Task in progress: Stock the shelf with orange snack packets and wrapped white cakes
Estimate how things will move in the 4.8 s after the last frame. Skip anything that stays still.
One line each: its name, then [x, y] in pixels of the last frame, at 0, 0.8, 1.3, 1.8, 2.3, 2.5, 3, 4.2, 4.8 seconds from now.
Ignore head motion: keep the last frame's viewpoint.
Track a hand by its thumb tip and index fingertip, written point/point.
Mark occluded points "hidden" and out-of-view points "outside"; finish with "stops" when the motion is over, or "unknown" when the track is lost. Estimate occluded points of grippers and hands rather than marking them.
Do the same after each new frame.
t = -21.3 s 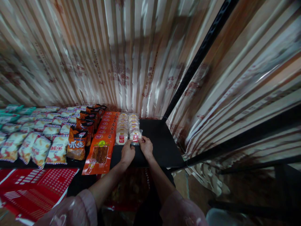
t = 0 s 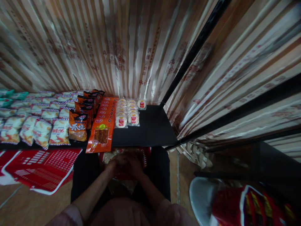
wrapped white cake with red label: hidden [126, 157] [131, 156] [135, 151] [139, 152] [141, 151] [144, 153] [148, 134] [150, 128]
right hand: [128, 164]/[124, 158] [131, 159]/[130, 156] [136, 153]/[135, 154] [140, 150]/[138, 149] [145, 149]/[141, 149] [147, 148]/[143, 148] [146, 147]/[143, 148] [151, 134]/[149, 134] [152, 128]/[151, 127]

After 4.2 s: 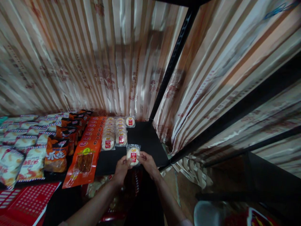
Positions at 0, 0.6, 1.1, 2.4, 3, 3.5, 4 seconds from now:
wrapped white cake with red label: [134, 156] [136, 148] [136, 145] [134, 129] [132, 125] stops
left hand: [133, 158]/[133, 158] [132, 155]/[132, 148] [131, 152]/[133, 147] [136, 135]/[135, 131] [135, 130]/[134, 128] stops
right hand: [136, 157]/[135, 156] [138, 148]/[138, 147] [139, 145]/[139, 143] [138, 129]/[138, 128] [136, 126]/[136, 125] stops

